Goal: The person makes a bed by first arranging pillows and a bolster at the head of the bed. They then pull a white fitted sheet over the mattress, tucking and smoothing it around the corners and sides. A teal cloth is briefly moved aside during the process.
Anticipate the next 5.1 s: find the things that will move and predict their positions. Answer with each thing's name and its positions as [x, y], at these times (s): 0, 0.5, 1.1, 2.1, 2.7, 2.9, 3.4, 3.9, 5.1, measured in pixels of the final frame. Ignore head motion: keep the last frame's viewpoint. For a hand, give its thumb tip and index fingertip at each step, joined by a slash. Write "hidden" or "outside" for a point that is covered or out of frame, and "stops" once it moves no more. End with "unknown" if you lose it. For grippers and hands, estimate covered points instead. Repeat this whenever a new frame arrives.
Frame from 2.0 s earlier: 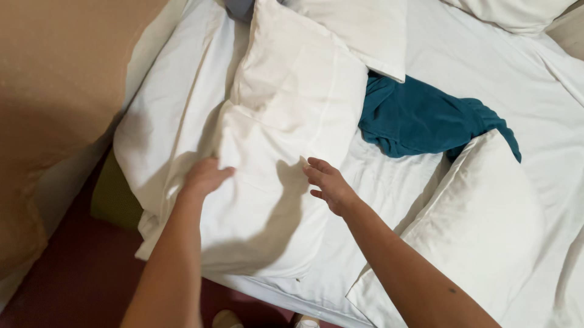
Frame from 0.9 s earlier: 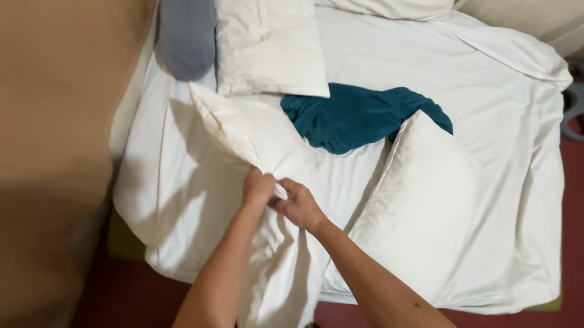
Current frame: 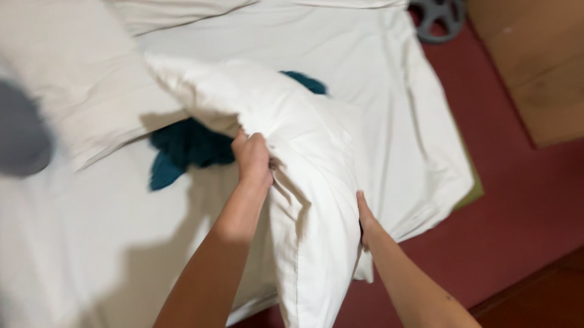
white pillow: [297, 155] [340, 73] [261, 99] stops
white pillow: [365, 182] [365, 182] [365, 182] [320, 210] [339, 100] [337, 89] stops
left hand: [262, 137]/[258, 113] [343, 58]/[324, 41] [290, 153]/[274, 153] [293, 176]/[285, 173] [329, 118]/[308, 121] [356, 121]/[333, 117] [316, 133]/[314, 143] [199, 167]/[199, 173] outside/[7, 297]
right hand: [359, 192]/[351, 216] [441, 111]/[431, 116] [361, 184]/[369, 176] [369, 186]/[368, 182] [424, 47]/[437, 22] [395, 81]/[407, 53] [361, 131]/[362, 110] [243, 160]/[242, 140] [55, 241]/[63, 230]

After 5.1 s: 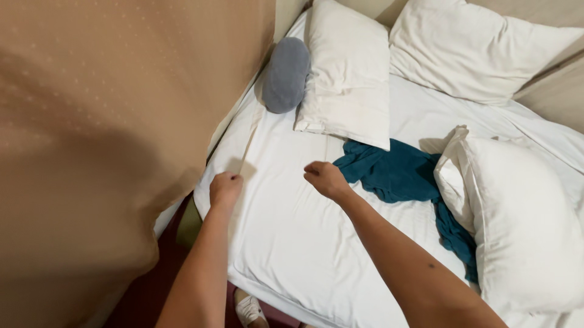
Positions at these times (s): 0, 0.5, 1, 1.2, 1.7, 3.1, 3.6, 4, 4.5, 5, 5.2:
white pillow: [347, 73] [347, 73] [347, 73] [347, 73] [347, 73] [345, 84] [385, 60] [473, 89] [466, 170] stops
gray bolster: [287, 75] [287, 75] [287, 75] [287, 75] [287, 75] [288, 91] [327, 99] [396, 100] [485, 131] [555, 137] [530, 131]
left hand: [240, 177]/[240, 181] [251, 140]/[248, 146] [263, 123]/[257, 122] [268, 112]/[260, 109] [298, 94]/[280, 85] [302, 101]/[289, 90] [344, 83]/[331, 74] [424, 84]/[412, 68] [498, 107]/[494, 88] [540, 104]/[530, 78] [507, 81]/[500, 71]
right hand: [307, 177]/[308, 171] [301, 149]/[304, 146] [321, 137]/[324, 137] [334, 126]/[335, 127] [349, 112]/[356, 110] [372, 98]/[372, 97] [411, 37]/[413, 25] [527, 67]/[539, 57] [517, 130]/[504, 145] [566, 119]/outside [510, 103]/[533, 104]

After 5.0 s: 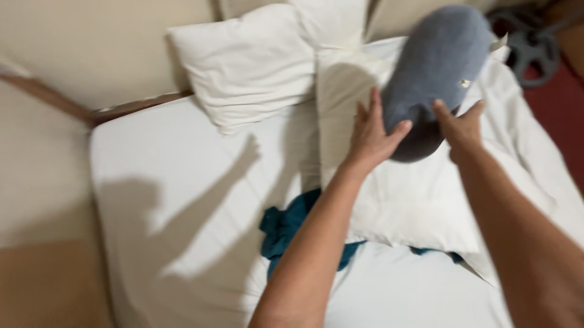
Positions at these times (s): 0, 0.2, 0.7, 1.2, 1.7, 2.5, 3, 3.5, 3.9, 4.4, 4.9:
gray bolster: [433, 82] [406, 82] [383, 42] stops
white fitted sheet: [228, 200] [228, 200] [228, 200] [228, 200] [228, 200] [228, 200] [228, 200] [228, 200] [228, 200] [228, 200] outside
left hand: [405, 126]/[370, 93] [352, 119]/[335, 101] [182, 227]/[181, 228] outside outside outside outside outside outside outside outside
right hand: [438, 107]/[481, 109] [372, 119]/[395, 99] [233, 188]/[235, 177] [180, 287]/[180, 280] outside outside outside outside outside outside outside

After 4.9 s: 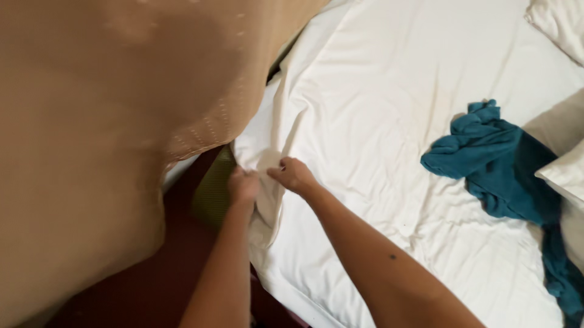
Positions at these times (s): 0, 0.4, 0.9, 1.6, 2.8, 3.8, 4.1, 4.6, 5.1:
white fitted sheet: [374, 146] [373, 138] [372, 158] [363, 150] [500, 96] [498, 96] [550, 61] outside [531, 110]
green mattress: [214, 187] [214, 187] [214, 187] [223, 190] [477, 229] [559, 197] [581, 173] [583, 151] [507, 158]
left hand: [252, 171]/[245, 171] [245, 170]/[227, 173] [241, 184]/[241, 185] [213, 180]/[203, 192] [457, 215]/[423, 194] [530, 216]/[496, 183] outside/[548, 162] outside outside
right hand: [268, 173]/[281, 166] [258, 168]/[262, 166] [258, 163]/[249, 141] [248, 183]/[234, 176] [428, 165]/[426, 162] [466, 172]/[450, 172] [573, 149]/[551, 152] outside [548, 188]/outside

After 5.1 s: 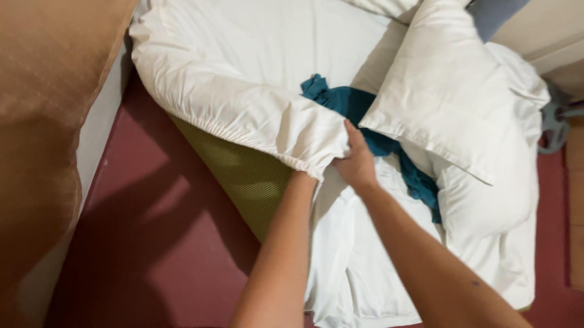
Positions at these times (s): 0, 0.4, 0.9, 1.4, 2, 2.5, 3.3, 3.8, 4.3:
white fitted sheet: [283, 114] [281, 114] [280, 120] [264, 125] [295, 126] [276, 125] [267, 124] [276, 102] [288, 111]
green mattress: [246, 178] [235, 172] [237, 178] [221, 178] [227, 165] [219, 169] [211, 174] [242, 196] [247, 192]
left hand: [338, 116]/[332, 92] [300, 164]/[281, 165] [289, 164]/[284, 154] [283, 174]/[243, 168] [267, 175]/[268, 152] [268, 175]/[267, 163] [256, 176]/[233, 166] [262, 134]/[279, 98] [272, 136]/[280, 117]
right hand: [329, 157]/[348, 121] [324, 150]/[337, 118] [318, 152]/[345, 111] [303, 159]/[326, 117] [326, 147]/[341, 99] [290, 144]/[316, 101] [291, 163]/[324, 121] [299, 148]/[326, 107] [299, 157]/[333, 114]

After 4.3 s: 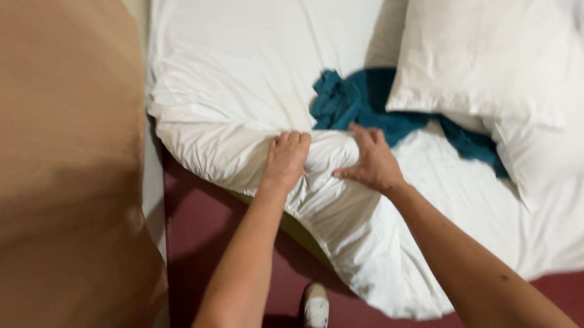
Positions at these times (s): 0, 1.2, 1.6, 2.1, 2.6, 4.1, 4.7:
white fitted sheet: [310, 137] [331, 149] [326, 146] [309, 156] [311, 168] [276, 207] [260, 192]
green mattress: [297, 228] [293, 220] [297, 221] [293, 229] [280, 237] hidden hidden
left hand: [303, 164]/[304, 145] [308, 141]/[315, 133] [315, 151]/[316, 151] [288, 175]/[286, 191] [273, 194]/[271, 190] [196, 311]/[197, 302] [193, 274]/[179, 271]
right hand: [336, 180]/[357, 124] [329, 201]/[338, 189] [342, 187]/[362, 166] [342, 196]/[357, 177] [337, 203]/[363, 176] [281, 279]/[275, 262] [236, 259]/[230, 249]

